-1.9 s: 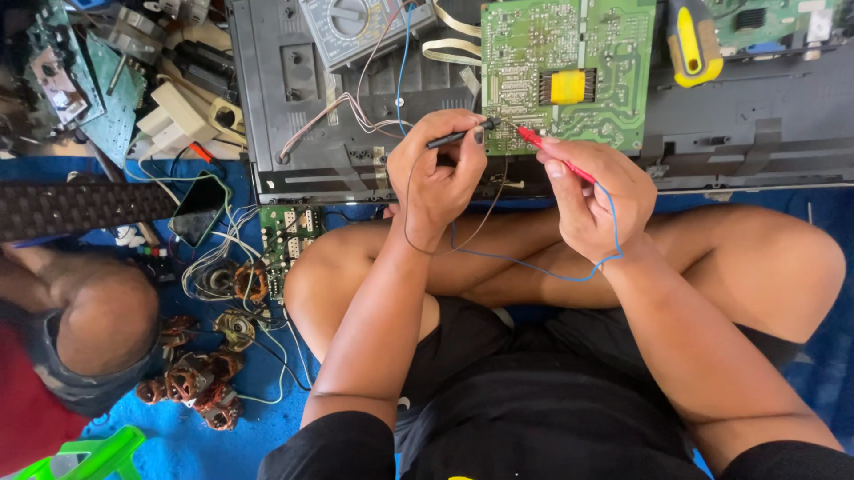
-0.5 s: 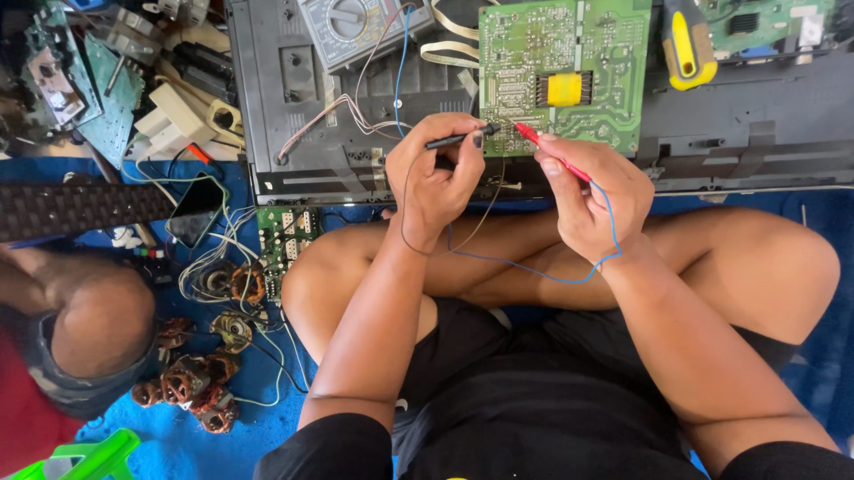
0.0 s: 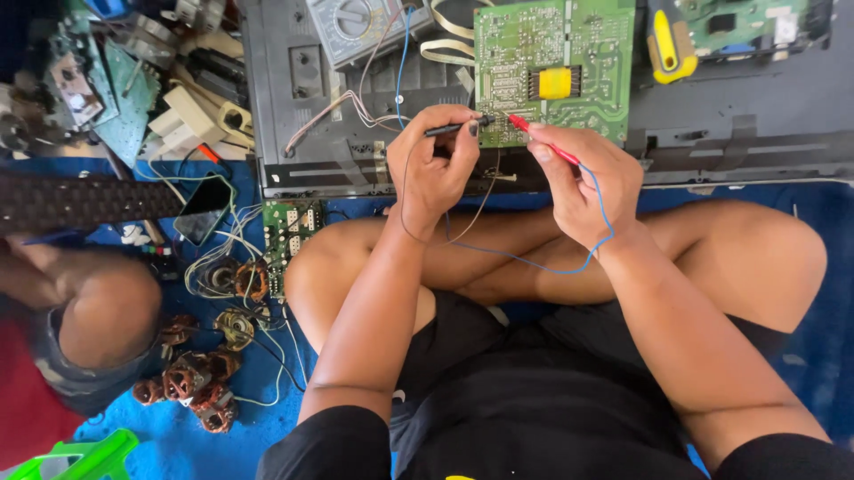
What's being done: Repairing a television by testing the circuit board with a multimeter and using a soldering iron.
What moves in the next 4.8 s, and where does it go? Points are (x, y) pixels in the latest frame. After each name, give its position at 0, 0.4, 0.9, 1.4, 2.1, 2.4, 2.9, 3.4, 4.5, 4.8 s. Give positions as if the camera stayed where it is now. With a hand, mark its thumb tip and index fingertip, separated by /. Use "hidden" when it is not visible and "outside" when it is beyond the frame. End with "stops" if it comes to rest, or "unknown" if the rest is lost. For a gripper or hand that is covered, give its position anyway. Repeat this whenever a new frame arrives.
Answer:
black multimeter probe: (456, 127) (445, 140) (445, 155) (440, 131) (436, 118) (416, 161) (406, 144) hidden (423, 237) (407, 250)
red multimeter probe: (544, 140) (579, 164) (649, 168) (689, 105) (723, 98) (798, 140) (810, 162) hidden (838, 366) (767, 358)
left hand: (466, 117)/(466, 118) (457, 136)/(460, 129) (451, 155)/(456, 148) (450, 123)/(452, 110) (452, 119)/(449, 103) (426, 158)/(430, 140) (416, 137)/(415, 133) (390, 147)/(390, 142) (438, 231)/(434, 226) (428, 236)/(418, 235)
right hand: (539, 142)/(530, 134) (580, 167)/(570, 152) (645, 164)/(643, 147) (692, 112)/(690, 96) (693, 84)/(704, 91) (794, 137)/(806, 123) (778, 143)/(790, 135) unknown

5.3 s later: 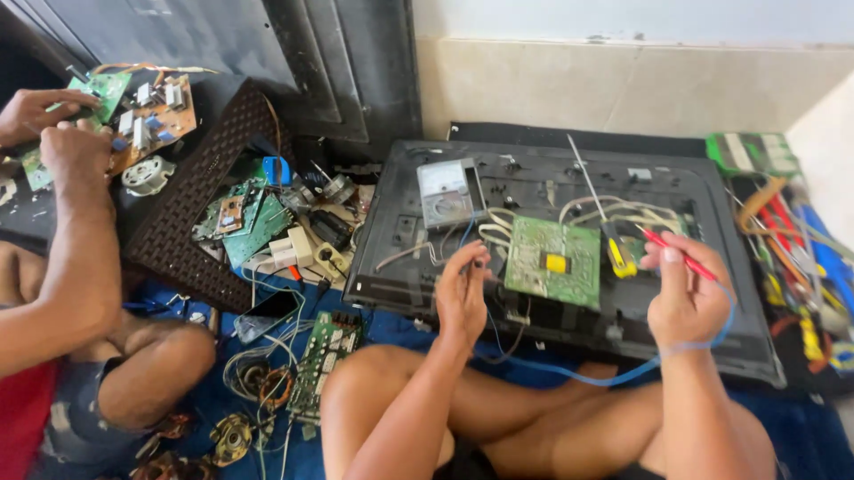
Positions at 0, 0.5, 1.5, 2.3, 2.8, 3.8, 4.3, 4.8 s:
black multimeter probe: (468, 267) (474, 253) (459, 271) (485, 268) (489, 266) stops
red multimeter probe: (681, 256) (679, 261) (689, 280) (655, 267) (631, 270) (604, 275) (572, 277) (571, 278)
left hand: (477, 264)/(481, 253) (485, 251)/(488, 242) (469, 269)/(471, 264) (497, 266)/(496, 262) (503, 265)/(502, 260) stops
right hand: (673, 253)/(670, 241) (674, 255)/(674, 247) (683, 273)/(681, 266) (650, 263)/(652, 258) (625, 267)/(629, 263) (602, 273)/(601, 271) (571, 278)/(567, 275) (569, 280)/(565, 275)

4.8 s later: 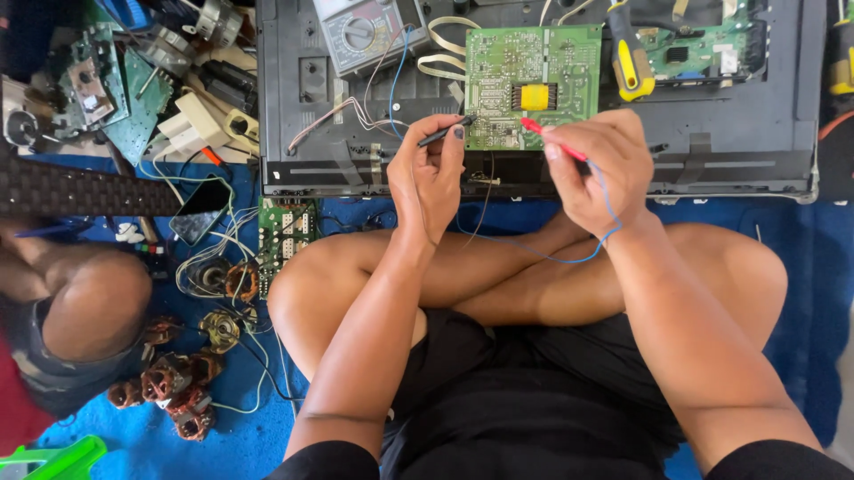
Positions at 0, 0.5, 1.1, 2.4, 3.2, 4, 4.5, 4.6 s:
red multimeter probe: (554, 140) (524, 144) (522, 140) (536, 140) (525, 129) stops
left hand: (453, 131)/(455, 125) (453, 131)/(457, 125) (450, 134)/(456, 126) (463, 135)/(467, 128) (467, 132)/(471, 141) (464, 130)/(470, 137) (458, 133)/(464, 126) (458, 133)/(464, 126)
right hand: (550, 143)/(544, 135) (523, 146)/(514, 136) (521, 144)/(512, 136) (536, 142)/(527, 134) (524, 135)/(515, 125) stops

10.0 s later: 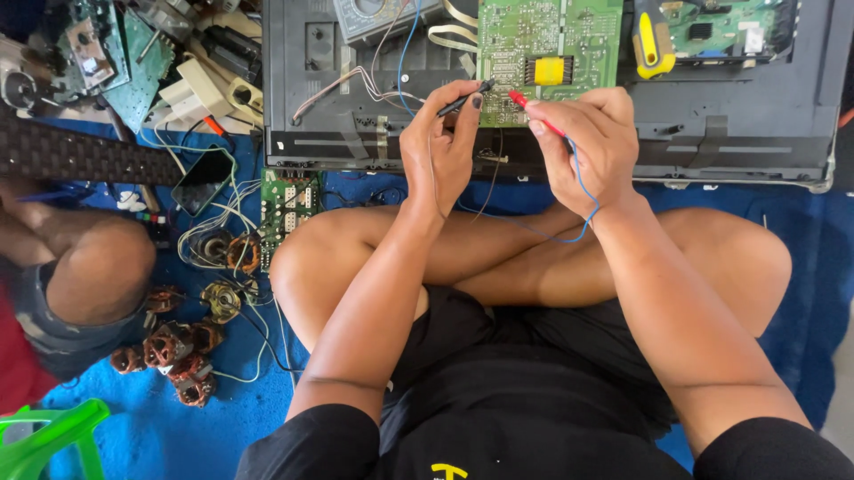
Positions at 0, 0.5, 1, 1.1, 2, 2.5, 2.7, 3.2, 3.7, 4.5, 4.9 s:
left hand: (473, 105)/(477, 91) (473, 102)/(479, 90) (474, 103)/(481, 89) (476, 104)/(481, 88) (481, 107)/(487, 89) (483, 109)/(487, 91) (487, 109)/(490, 92) stops

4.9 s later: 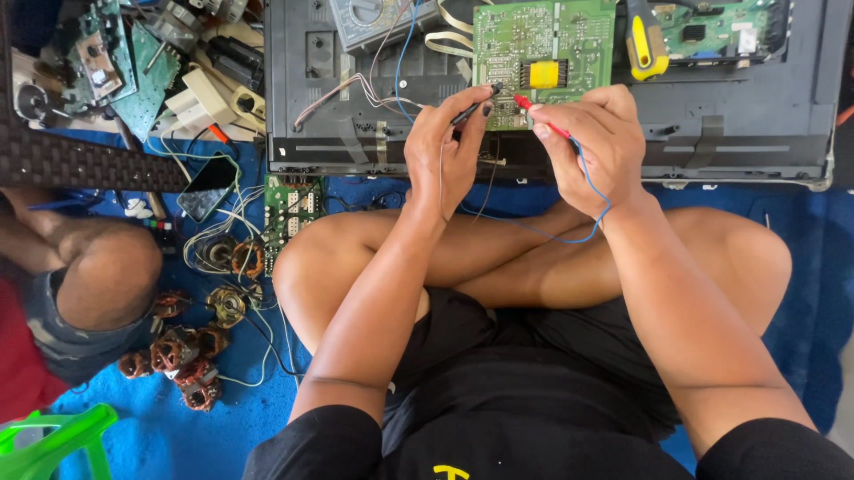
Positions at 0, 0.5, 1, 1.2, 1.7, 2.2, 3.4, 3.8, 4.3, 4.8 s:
black multimeter probe: (474, 107) (466, 109) (465, 111) (461, 116) (463, 108) (463, 106) (460, 125) (455, 119) (449, 111) (451, 98)
red multimeter probe: (543, 116) (611, 94) (577, 123) (576, 126) (564, 122) (562, 119) (559, 148) (555, 137) (550, 124) (562, 110)
left hand: (486, 116)/(487, 93) (477, 117)/(478, 100) (476, 114)/(480, 107) (474, 115)/(478, 109) (473, 105)/(479, 99) (471, 103)/(477, 97) (479, 125)/(478, 115) (499, 130)/(505, 110) (462, 114)/(466, 106) (465, 98)/(468, 94)
right hand: (544, 117)/(534, 115) (609, 99)/(608, 92) (566, 122)/(561, 111) (563, 122)/(557, 115) (560, 120)/(550, 113) (558, 116)/(548, 110) (548, 146)/(541, 135) (494, 104)/(488, 88) (539, 123)/(531, 115) (551, 106)/(544, 104)

